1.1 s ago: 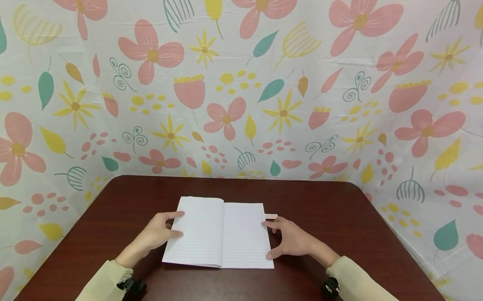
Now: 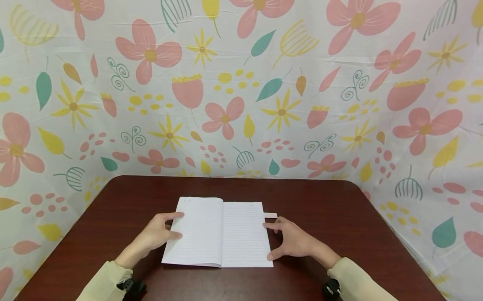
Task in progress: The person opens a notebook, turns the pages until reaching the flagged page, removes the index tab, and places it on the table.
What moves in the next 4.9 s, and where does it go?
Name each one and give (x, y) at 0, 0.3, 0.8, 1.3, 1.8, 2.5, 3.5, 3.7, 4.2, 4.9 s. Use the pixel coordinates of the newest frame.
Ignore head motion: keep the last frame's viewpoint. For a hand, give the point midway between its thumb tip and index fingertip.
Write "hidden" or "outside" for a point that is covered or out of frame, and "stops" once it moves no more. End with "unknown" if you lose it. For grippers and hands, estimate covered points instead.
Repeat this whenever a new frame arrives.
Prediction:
right hand: (272, 241) (272, 241) (270, 238) (271, 231) (270, 223) (261, 218) (240, 216) (235, 216) (224, 217) (206, 221)

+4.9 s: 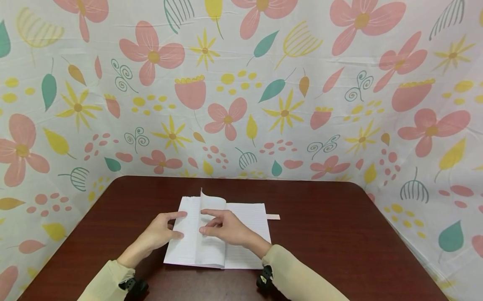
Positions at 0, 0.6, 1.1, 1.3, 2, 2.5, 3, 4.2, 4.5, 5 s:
right hand: (208, 222) (207, 226) (220, 229) (238, 228) (271, 236) (272, 239) (273, 240) (272, 230) (270, 225) (267, 221)

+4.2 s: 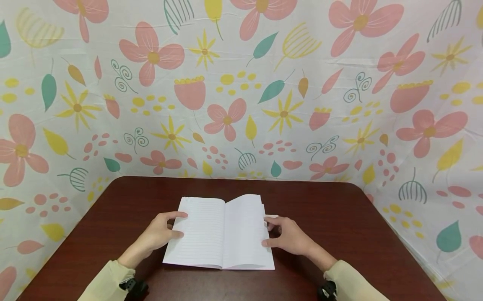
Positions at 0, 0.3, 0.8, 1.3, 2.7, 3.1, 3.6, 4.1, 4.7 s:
right hand: (271, 230) (269, 225) (266, 222) (258, 219) (229, 222) (221, 223) (210, 224) (206, 225) (207, 228)

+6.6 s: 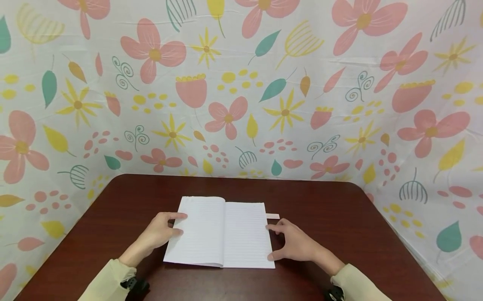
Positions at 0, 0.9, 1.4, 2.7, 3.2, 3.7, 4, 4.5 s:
right hand: (274, 242) (272, 240) (273, 233) (248, 218) (235, 217) (224, 220) (218, 220) (208, 222)

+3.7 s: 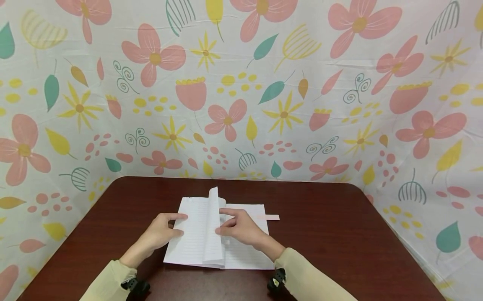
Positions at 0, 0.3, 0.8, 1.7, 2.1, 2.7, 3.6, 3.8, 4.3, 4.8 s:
left hand: (193, 227) (193, 227) (193, 227) (195, 223) (194, 227) (196, 227) (226, 232) (235, 236) (238, 236) (239, 237)
right hand: (224, 221) (218, 222) (208, 223) (203, 227) (208, 227) (251, 217) (275, 216) stops

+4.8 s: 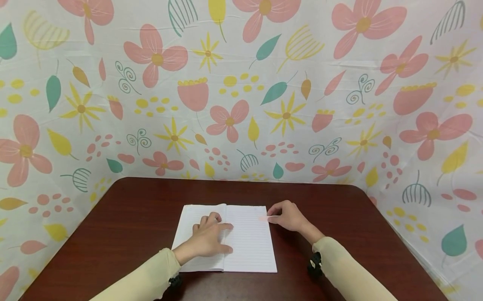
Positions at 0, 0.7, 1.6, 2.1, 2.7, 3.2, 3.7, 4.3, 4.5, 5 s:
pink index tab: (268, 219) (268, 218) (267, 218) (267, 218) (287, 220) (298, 226) stops
right hand: (276, 218) (275, 218) (276, 218) (277, 217) (296, 219) (307, 225) (310, 226) (309, 225) (308, 225) (304, 225)

